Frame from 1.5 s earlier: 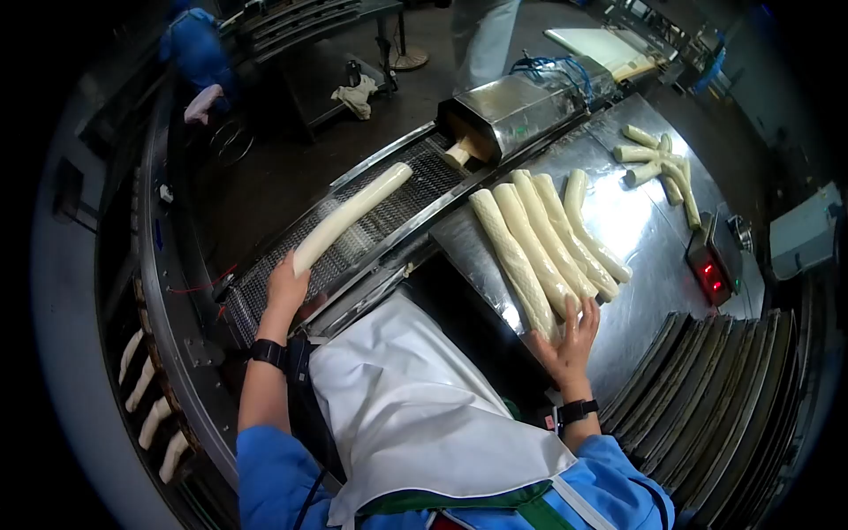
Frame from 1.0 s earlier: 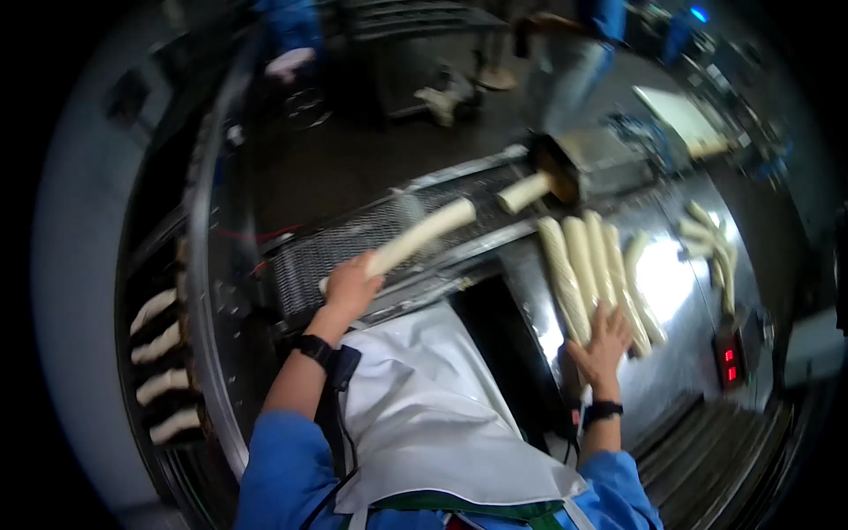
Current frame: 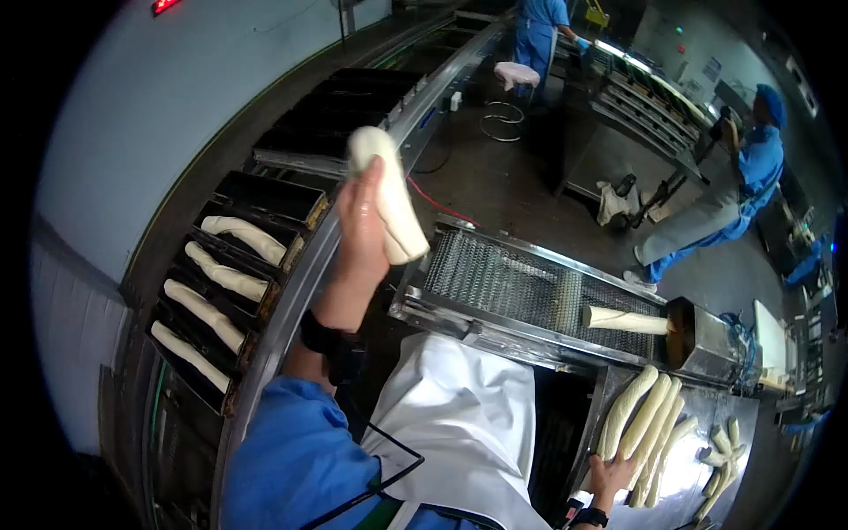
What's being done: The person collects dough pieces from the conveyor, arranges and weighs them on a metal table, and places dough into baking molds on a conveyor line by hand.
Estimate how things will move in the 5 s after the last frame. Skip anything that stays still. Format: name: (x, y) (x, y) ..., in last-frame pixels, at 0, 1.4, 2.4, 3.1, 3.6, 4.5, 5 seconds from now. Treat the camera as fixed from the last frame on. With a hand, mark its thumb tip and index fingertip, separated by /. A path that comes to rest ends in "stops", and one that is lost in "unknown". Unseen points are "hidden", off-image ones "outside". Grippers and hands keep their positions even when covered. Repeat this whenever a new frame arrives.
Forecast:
long pale dough log: (388, 196) (256, 202) (292, 142) stops
long pale dough log: (623, 413) (288, 164) stops
long pale dough log: (643, 417) (324, 145) (311, 162) (312, 164) (319, 161) (317, 158) (302, 135)
long pale dough log: (627, 321) (582, 266) (333, 141) stops
long pale dough log: (656, 427) (656, 427) (656, 427) (664, 332) (541, 156) (345, 114) (345, 114)
long pale dough log: (659, 448) (659, 448) (659, 448) (677, 347) (564, 159) (383, 99) (383, 99)
long pale dough log: hidden (562, 130) (562, 130) (562, 130) (546, 158) (527, 189) (430, 60)
left hand: (369, 160)/(386, 161) (278, 220)/(257, 230) (329, 152)/(304, 168) (334, 159)/(331, 168) (337, 156)/(331, 165) (337, 158)/(329, 168) (291, 128)/(291, 129)
right hand: (595, 460)/(619, 450) (522, 254)/(527, 234) (615, 253)/(630, 242) (633, 359)/(657, 356) (597, 164)/(594, 168) (524, 213)/(526, 193) (442, 102)/(442, 93)

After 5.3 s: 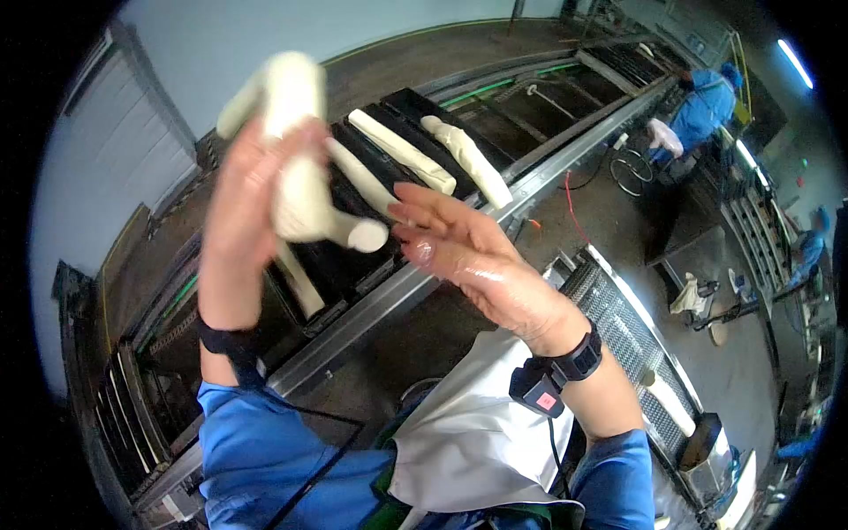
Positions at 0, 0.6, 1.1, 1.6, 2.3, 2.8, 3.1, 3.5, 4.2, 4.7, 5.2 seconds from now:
long pale dough log: (302, 199) (652, 412) (629, 529) (652, 527) (652, 527) outside hidden hidden hidden hidden hidden
long pale dough log: (468, 159) (468, 159) (418, 215) (332, 217) hidden hidden hidden hidden hidden hidden hidden
long pale dough log: (285, 93) (281, 246) (245, 267) (245, 267) hidden hidden hidden hidden hidden hidden hidden
long pale dough log: (669, 401) (669, 401) (669, 401) (633, 342) outside outside stops
long pale dough log: hidden hidden (683, 422) (683, 422) (683, 422) (617, 487) (614, 463) outside outside stops
left hand: (308, 128)/(309, 106) (297, 234)/(273, 227) (407, 202)/(375, 167) (306, 185)/(291, 181) (256, 374)/(250, 349) (582, 502)/(611, 492) (588, 484)/(604, 467) outside outside stops
right hand: (417, 241)/(403, 181) (647, 461)/(663, 433) outside (601, 336)/(608, 310) outside outside outside unknown

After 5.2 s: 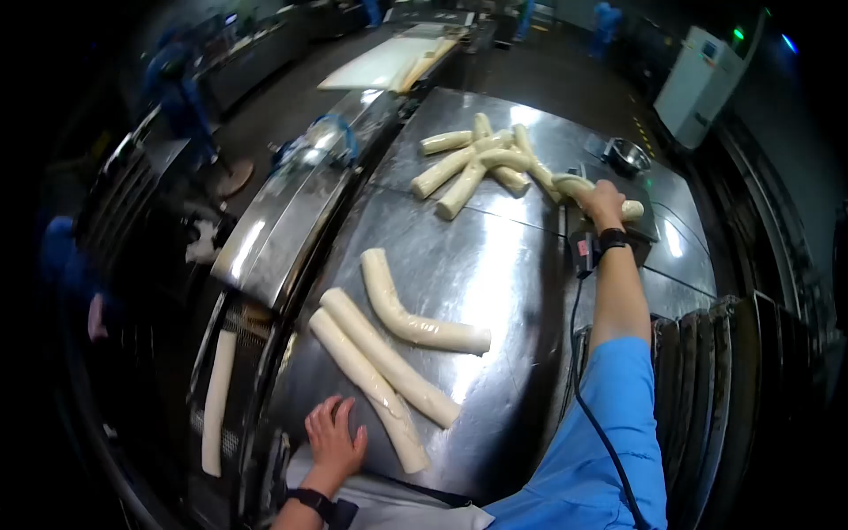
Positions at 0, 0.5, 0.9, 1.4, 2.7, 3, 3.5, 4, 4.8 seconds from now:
long pale dough log: (596, 199) (458, 200) stops
long pale dough log: (388, 359) (388, 359) (388, 359) (388, 359) (221, 519) hidden hidden hidden hidden
long pale dough log: (371, 388) (371, 388) (371, 388) (371, 388) outside hidden hidden hidden hidden
long pale dough log: (217, 401) (217, 401) (222, 442) (226, 481) hidden hidden hidden hidden hidden
long pale dough log: hidden (274, 307) (274, 307) (274, 307) (274, 307) (274, 307) (198, 497) hidden hidden
left hand: (361, 430)/(349, 402) (260, 437)/(237, 416) (227, 487)/(206, 476) (233, 516)/(218, 509) unknown
right hand: (578, 192)/(594, 191) (366, 353)/(377, 296) (358, 414)/(336, 354) (392, 417)/(382, 357) (219, 503)/(221, 484) unknown

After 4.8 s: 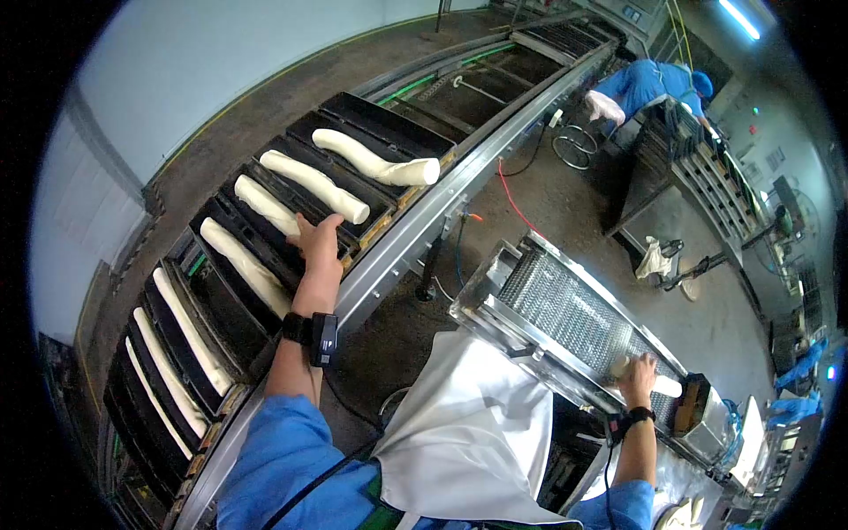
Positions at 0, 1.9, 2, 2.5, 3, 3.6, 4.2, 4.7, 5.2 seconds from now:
long pale dough log: (314, 185) (256, 235) (259, 232) (306, 176) (299, 167) (299, 167) hidden hidden hidden
long pale dough log: (274, 213) (215, 257) (215, 257) (215, 257) (215, 257) (202, 245) hidden hidden hidden
long pale dough log: (648, 379) (386, 107) (386, 107) (386, 107) (386, 107) (386, 107) hidden hidden hidden
long pale dough log: hidden (658, 362) (659, 358) (670, 260) (427, 64) (671, 369) (685, 518) hidden outside
long pale dough log: hidden hidden hidden hidden (698, 358) (698, 358) (698, 358) (698, 358) (650, 404)
left hand: (339, 214)/(297, 214) (267, 243)/(274, 236) (275, 260)/(273, 235) (305, 151)/(309, 155) (444, 163)/(436, 129) (262, 256)/(220, 251) (357, 195)/(339, 171) (597, 367)/(616, 353) (611, 389)/(624, 367)
right hand: (622, 379)/(633, 363) (633, 353)/(640, 340) (637, 351)/(643, 341) (683, 249)/(680, 234) (491, 128)/(457, 133) (667, 394)/(669, 377) (680, 517)/(680, 509) unknown

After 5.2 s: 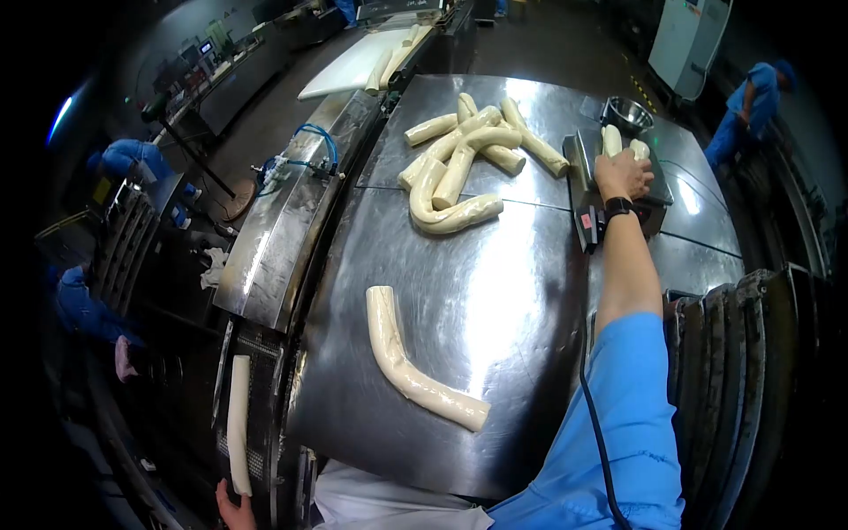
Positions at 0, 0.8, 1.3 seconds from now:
long pale dough log: (238, 424) (234, 449) hidden
right hand: (608, 159)/(625, 158) (519, 153)/(538, 120) unknown

